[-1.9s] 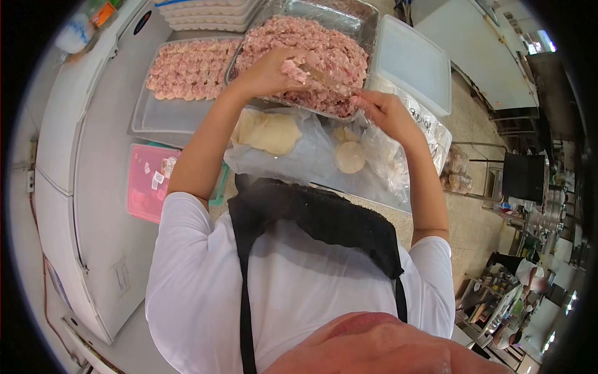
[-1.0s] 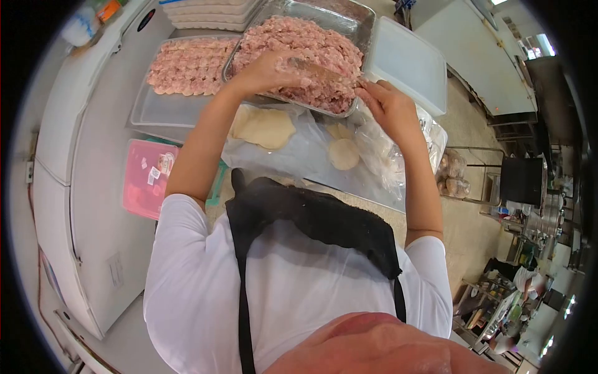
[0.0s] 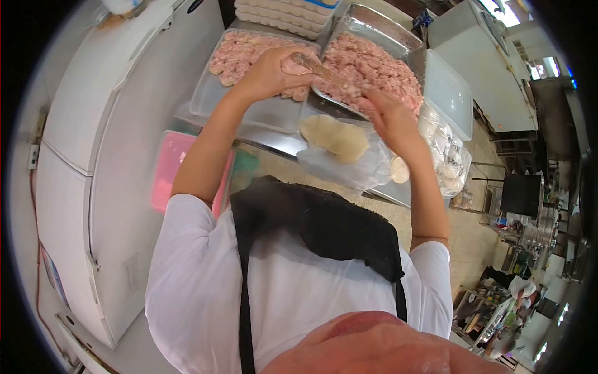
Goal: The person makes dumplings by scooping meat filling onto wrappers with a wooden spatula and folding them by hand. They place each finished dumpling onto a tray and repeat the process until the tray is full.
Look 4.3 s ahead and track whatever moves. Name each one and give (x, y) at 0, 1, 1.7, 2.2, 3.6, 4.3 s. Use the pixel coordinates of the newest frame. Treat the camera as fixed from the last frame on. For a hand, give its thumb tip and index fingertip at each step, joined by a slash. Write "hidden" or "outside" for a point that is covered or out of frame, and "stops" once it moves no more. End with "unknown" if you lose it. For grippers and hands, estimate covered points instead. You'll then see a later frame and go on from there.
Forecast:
flat spatula: (331, 77) (364, 101) (371, 111) (382, 124) (396, 133) (398, 140)
meat dumpling: (295, 65) (213, 78) stops
left hand: (317, 87)/(310, 54) (208, 80)/(212, 63) (206, 82)/(207, 63) (215, 83)/(222, 61) (246, 88)/(255, 66) (272, 93)/(280, 69)
right hand: (364, 103)/(367, 96) (358, 122)/(355, 121) (367, 128)/(362, 127) (378, 142)/(373, 141) (388, 156)/(383, 154) (396, 161)/(388, 159)

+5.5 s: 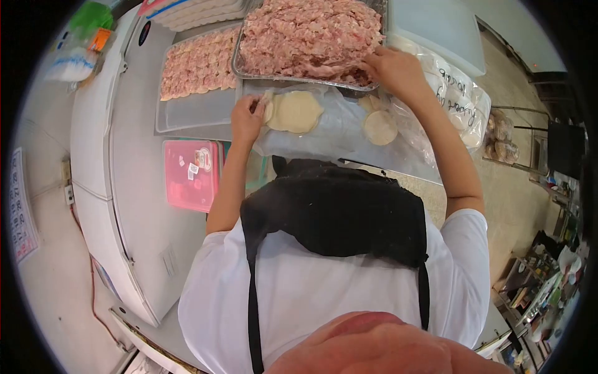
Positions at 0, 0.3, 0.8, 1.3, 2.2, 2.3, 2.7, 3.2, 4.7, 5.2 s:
flat spatula: (360, 65) (357, 65) (383, 74) (383, 74) (367, 68) (359, 69) (337, 76) (315, 68) (309, 50) (317, 43)
round dumpling wrapper: hidden hidden hidden hidden (289, 101) (276, 89) (245, 80) (265, 104) (269, 46) (278, 40)
bunch of dumpling wrappers: (299, 111) (299, 111) (292, 108) (344, 112) (307, 114) stops
left hand: (272, 109)/(266, 98) (289, 115)/(292, 99) (260, 117)/(260, 106) (292, 123)/(296, 116) (278, 94)/(282, 93) (262, 83)/(271, 81) (238, 75)/(243, 67) (263, 92)/(273, 91) (228, 41)/(265, 28) (234, 22)/(268, 10)
right hand: (365, 69)/(374, 68) (362, 72)/(364, 65) (299, 122)/(289, 106) (340, 115)/(346, 111) (387, 84)/(377, 68) (377, 81)/(364, 66) (346, 84)/(353, 81) (318, 73)/(326, 73) (331, 68)/(328, 60) (348, 66)/(350, 60)

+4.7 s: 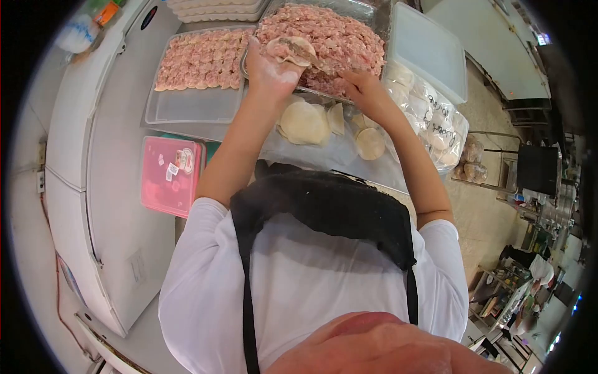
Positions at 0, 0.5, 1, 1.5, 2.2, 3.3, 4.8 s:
flat spatula: (320, 64) (334, 58) (362, 64) (365, 76) (304, 71) (370, 143) (342, 96)
round dumpling wrapper: (292, 51) (303, 47) (334, 53) (321, 49) (233, 78) (229, 93) (232, 92)
left hand: (253, 38)/(292, 34) (268, 20)/(299, 18) (345, 69)/(348, 33) (330, 64)/(320, 42) (253, 95)/(254, 68) (233, 98)/(227, 74) (309, 93)/(310, 95)
right hand: (343, 83)/(340, 76) (366, 83)/(368, 79) (403, 88)/(394, 82) (394, 91)/(392, 83) (336, 96)/(340, 86) (361, 182)/(362, 170) (360, 99)/(365, 104)

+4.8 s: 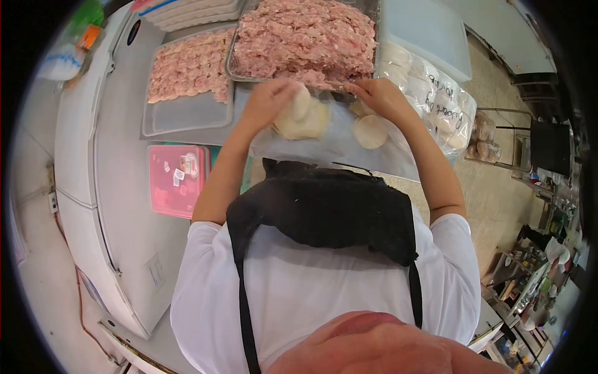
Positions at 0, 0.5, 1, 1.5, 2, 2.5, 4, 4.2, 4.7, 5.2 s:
flat spatula: (335, 85) (322, 51) (313, 49) (314, 36) (318, 48) (340, 55) (216, 87) (291, 76) (330, 84) (354, 83)
round dumpling wrapper: (299, 101) (244, 72) (252, 64) (279, 24) (283, 47) (300, 47) (175, 85) (194, 97) (214, 95) (211, 97)
left hand: (294, 89)/(297, 90) (250, 53)/(260, 62) (246, 46)/(253, 53) (248, 13)/(274, 5) (245, 27)/(277, 19) (319, 67)/(313, 30) (184, 100)/(181, 72) (195, 107)/(189, 88) (215, 97)/(210, 80) (299, 132)/(302, 117)
right hand: (351, 87)/(359, 92) (331, 58)/(328, 71) (329, 63)/(325, 79) (327, 55)/(327, 56) (357, 75)/(362, 71) (382, 78)/(375, 68) (232, 101)/(241, 84) (309, 110)/(315, 99) (346, 114)/(346, 113) (369, 88)/(371, 89)

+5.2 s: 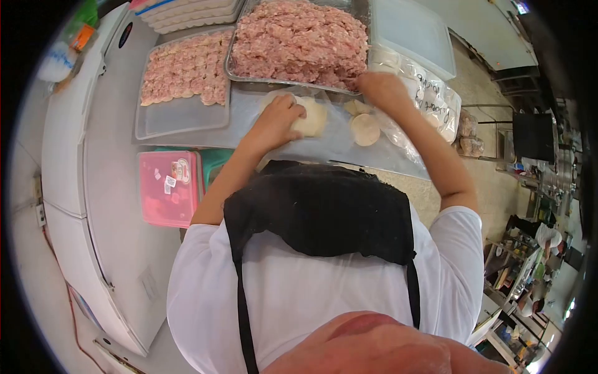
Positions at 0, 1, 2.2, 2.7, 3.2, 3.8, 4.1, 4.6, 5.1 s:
flat spatula: (350, 82) (321, 26) (330, 56) (345, 56) (272, 67) (260, 76) (336, 112) (374, 75) (368, 80)
round dumpling wrapper: (305, 114) (288, 35) (297, 48) (286, 45) (238, 65) (171, 102) (193, 102) stops
left hand: (299, 130)/(302, 115) (260, 21)/(277, 15) (317, 61)/(325, 35) (301, 60)/(292, 35) (252, 84)/(246, 58) (176, 111)/(172, 93) (195, 109)/(182, 88) (200, 105)/(192, 84) (286, 114)/(285, 106)
right hand: (365, 87)/(366, 88) (337, 45)/(328, 56) (364, 78)/(356, 69) (372, 67)/(372, 63) (319, 82)/(319, 69) (286, 108)/(291, 95) (342, 139)/(337, 132) (397, 77)/(410, 81) (390, 81)/(397, 82)

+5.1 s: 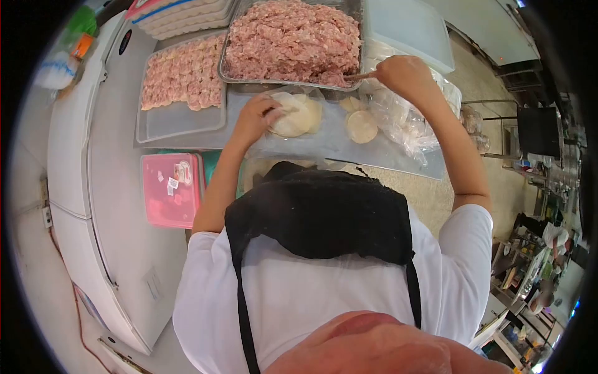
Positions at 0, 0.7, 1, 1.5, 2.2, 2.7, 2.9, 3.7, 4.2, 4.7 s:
flat spatula: (360, 76) (317, 36) (288, 46) (308, 39) (322, 42) (316, 58) (299, 51) (307, 91) (351, 91) (347, 84)
round dumpling wrapper: (285, 109) (273, 43) (248, 48) (244, 23) (284, 43) (279, 50) (251, 57) (165, 116) (180, 108) (182, 107)
left hand: (279, 114)/(278, 106) (247, 29)/(268, 25) (215, 27)/(248, 20) (233, 8)/(256, 2) (297, 54)/(292, 37) (304, 69)/(304, 35) (273, 70)/(263, 39) (174, 119)/(164, 104) (190, 109)/(179, 88) (274, 110)/(274, 103)
right hand: (382, 75)/(389, 76) (324, 51)/(323, 53) (312, 68)/(319, 67) (334, 52)/(337, 41) (358, 64)/(359, 59) (353, 78)/(347, 70) (343, 66)/(345, 58) (319, 125)/(319, 116) (366, 100)/(378, 105) (368, 87)/(372, 90)

